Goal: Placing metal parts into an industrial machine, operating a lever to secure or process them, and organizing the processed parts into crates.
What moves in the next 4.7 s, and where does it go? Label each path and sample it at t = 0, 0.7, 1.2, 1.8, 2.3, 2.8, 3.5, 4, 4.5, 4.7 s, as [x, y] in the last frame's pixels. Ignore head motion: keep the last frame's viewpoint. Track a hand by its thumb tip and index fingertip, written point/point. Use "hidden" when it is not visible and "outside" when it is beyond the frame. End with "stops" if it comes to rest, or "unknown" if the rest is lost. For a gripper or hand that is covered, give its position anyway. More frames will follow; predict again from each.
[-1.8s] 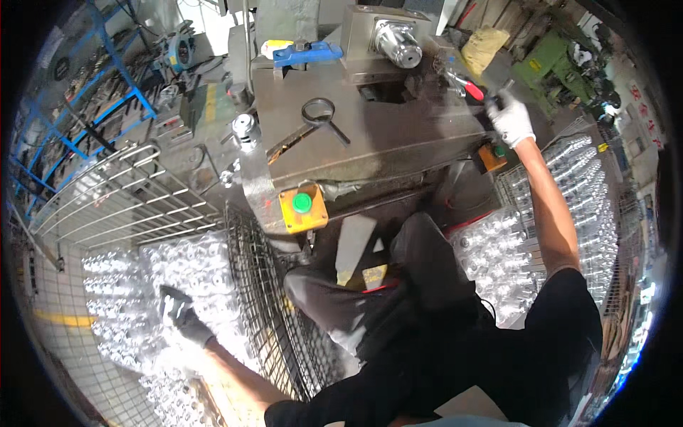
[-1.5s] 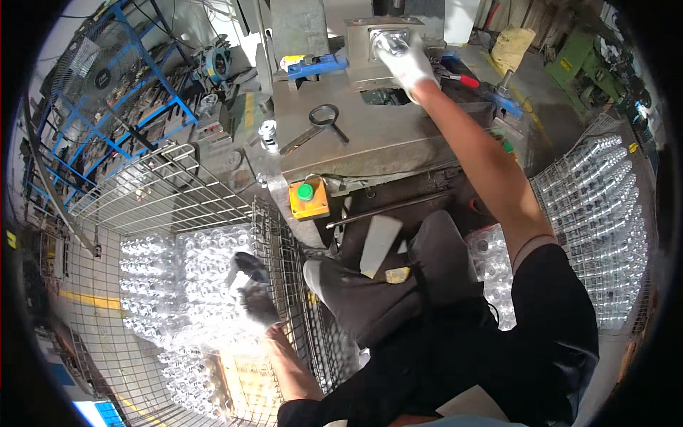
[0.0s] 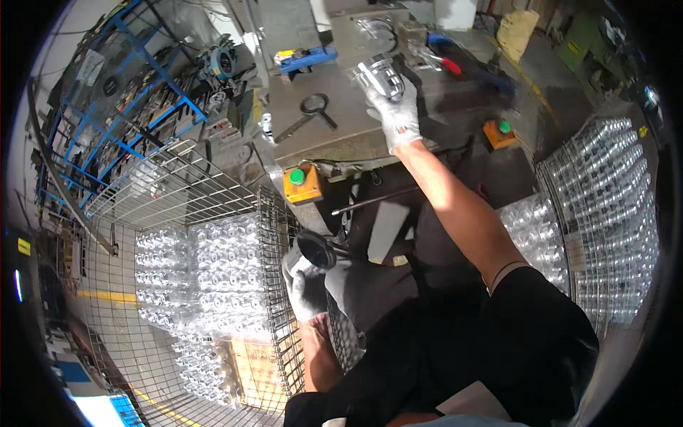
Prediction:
shiny metal cup-shaped part: [381, 79] [568, 286] [563, 285] stops
shiny metal cup-shaped part: [311, 254] [394, 213] [427, 181] [372, 62] [372, 40] [376, 38] stops
red-handled clamp lever: [450, 66] [450, 66] [450, 66] [450, 66] [450, 66] [444, 61] [442, 50] [442, 50] [438, 50] [453, 55]
left hand: [296, 278]/[299, 258] [374, 215]/[387, 206] [407, 182]/[413, 173] [351, 59]/[369, 60] [345, 45]/[355, 44] [366, 37]/[380, 48] [333, 190]/[305, 168] [317, 224]/[292, 211] [289, 301]/[277, 302] [287, 310]/[273, 313]
right hand: [367, 89]/[384, 77] [548, 305]/[560, 307] [517, 319]/[525, 319] [518, 288]/[525, 283] [497, 188]/[501, 172] [442, 34]/[439, 39] [492, 134]/[496, 116] [478, 145]/[487, 122] [434, 57]/[438, 41] [446, 64]/[448, 52]

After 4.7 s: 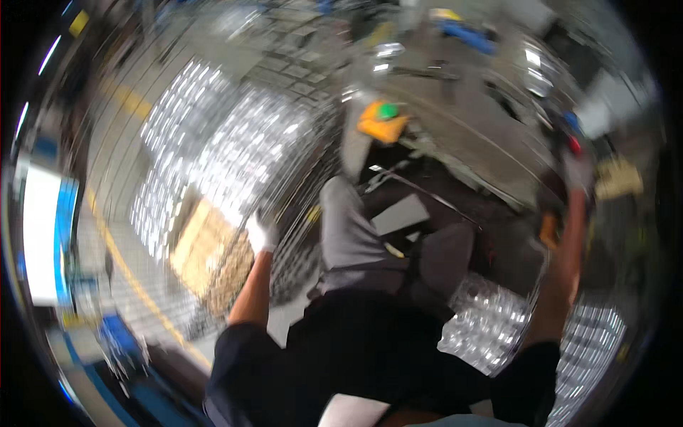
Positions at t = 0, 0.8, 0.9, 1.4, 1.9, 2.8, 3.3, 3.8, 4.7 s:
shiny metal cup-shaped part: [537, 69] [536, 71] [534, 69] [528, 310] [414, 385] hidden hidden hidden hidden
empty clear plastic tray: [251, 149] [251, 149] [251, 149] [251, 149] [251, 149] [246, 157] [237, 156] [206, 171] [134, 331]
left hand: [272, 216]/[258, 209] [269, 202]/[257, 196] [264, 205]/[251, 199] [258, 188]/[246, 185] [259, 179]/[248, 178] [229, 219]/[223, 230] [228, 197]/[233, 204] [184, 223]/[182, 220] [164, 373]/[151, 371]
right hand: [563, 145]/[571, 138] [531, 65]/[542, 80] [522, 64]/[535, 84] [516, 313]/[530, 317] [407, 379]/[417, 387] [468, 311]/[468, 313] [478, 287]/[480, 290] [480, 268]/[482, 272] [457, 237]/[458, 239]

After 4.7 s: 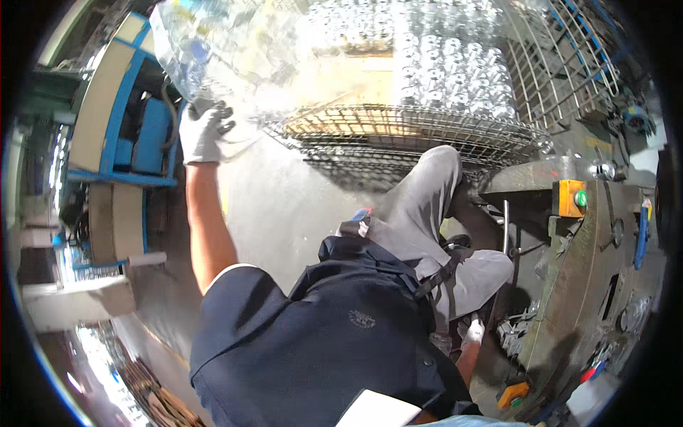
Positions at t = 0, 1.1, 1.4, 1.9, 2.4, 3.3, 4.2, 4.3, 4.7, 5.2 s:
empty clear plastic tray: [240, 53] [249, 160] [259, 139] [268, 138] [247, 131] [237, 81] [237, 81] [237, 81] hidden hidden
left hand: [211, 108]/[201, 96] [199, 159]/[201, 152] [209, 131]/[212, 122] [220, 124]/[209, 112] [232, 132]/[224, 130] [299, 27]/[297, 23] unknown
right hand: [474, 311]/[471, 312] [505, 286]/[505, 288] [503, 295]/[503, 298] [506, 286]/[506, 290] [490, 218]/[495, 219] [457, 131]/[470, 131] [450, 104]/[462, 111] [444, 80]/[454, 85] [387, 22]/[395, 26] [397, 23]/[403, 32]

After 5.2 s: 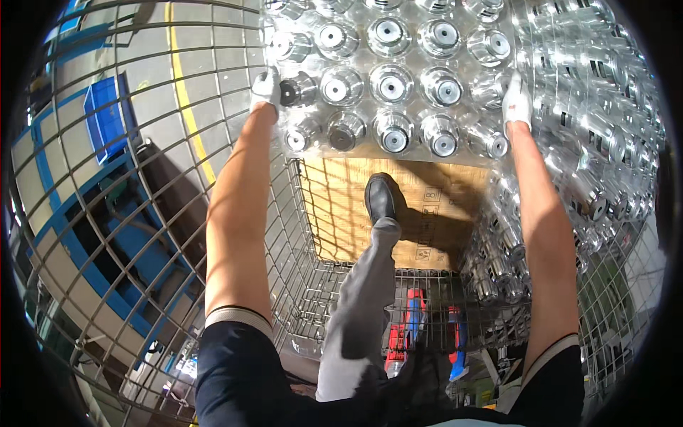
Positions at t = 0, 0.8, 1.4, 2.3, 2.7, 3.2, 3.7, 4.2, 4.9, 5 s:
clear tray full of metal parts: [390, 69] [395, 70] [381, 77] [379, 134] [411, 193] [465, 345] [522, 259] [535, 226] [520, 202] [524, 207]
left hand: [275, 68]/[270, 73] [287, 66]/[289, 66] [260, 79]/[264, 71] [232, 166]/[226, 154] [229, 232]/[219, 215] [207, 352]/[204, 341] [407, 320]/[410, 312] [470, 262]/[473, 248] [438, 234]/[438, 223] [449, 236]/[449, 225]
right hand: [514, 72]/[511, 77] [497, 72]/[500, 82] [495, 84]/[500, 86] [530, 147]/[530, 150] [561, 216]/[553, 214] [578, 338]/[573, 336] [609, 311]/[611, 301] [606, 269]/[608, 263] [605, 238]/[606, 230] [608, 244]/[609, 236]

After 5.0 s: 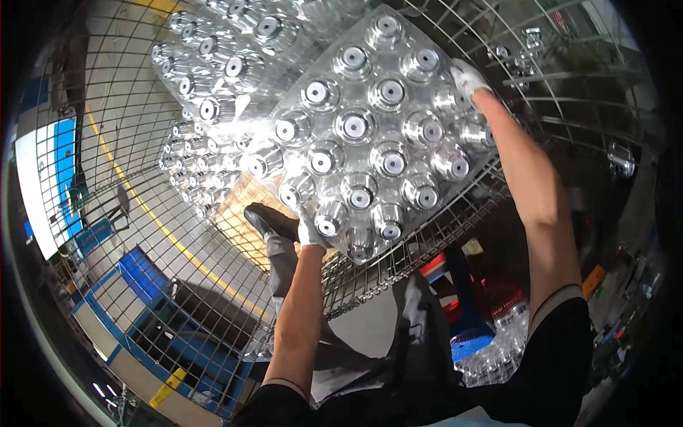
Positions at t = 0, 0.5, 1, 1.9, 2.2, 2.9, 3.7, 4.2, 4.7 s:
clear tray full of metal parts: [371, 139] [388, 137] [390, 143] stops
left hand: [298, 206]/[315, 202] [291, 193]/[303, 199] [291, 198]/[299, 208] [569, 415]/[562, 412] unknown
right hand: [449, 65]/[452, 60] [463, 207]/[477, 194] [435, 298]/[435, 292] [425, 325]/[424, 326] [428, 323]/[428, 324] stops

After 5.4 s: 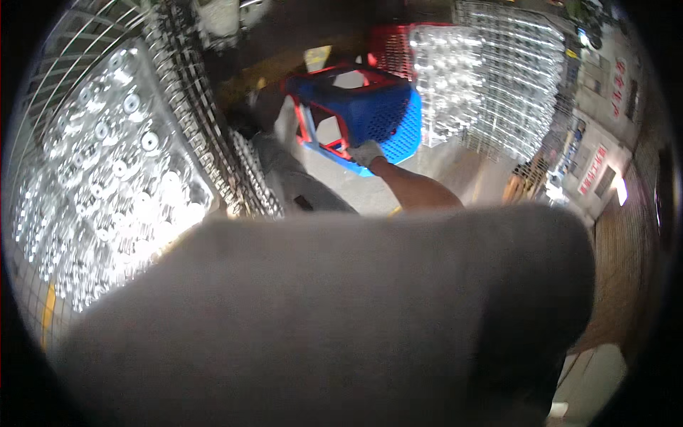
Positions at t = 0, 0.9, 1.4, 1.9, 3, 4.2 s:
left hand: outside [187, 125]/[207, 134] [179, 141]/[166, 151] [173, 144]/[166, 153] [203, 141]/[194, 147] [207, 125]/[197, 138]
right hand: [345, 151]/[354, 155] [347, 149]/[354, 158] [374, 128]/[375, 135] [364, 131]/[367, 139] [374, 126]/[378, 130] [376, 82]/[378, 97]

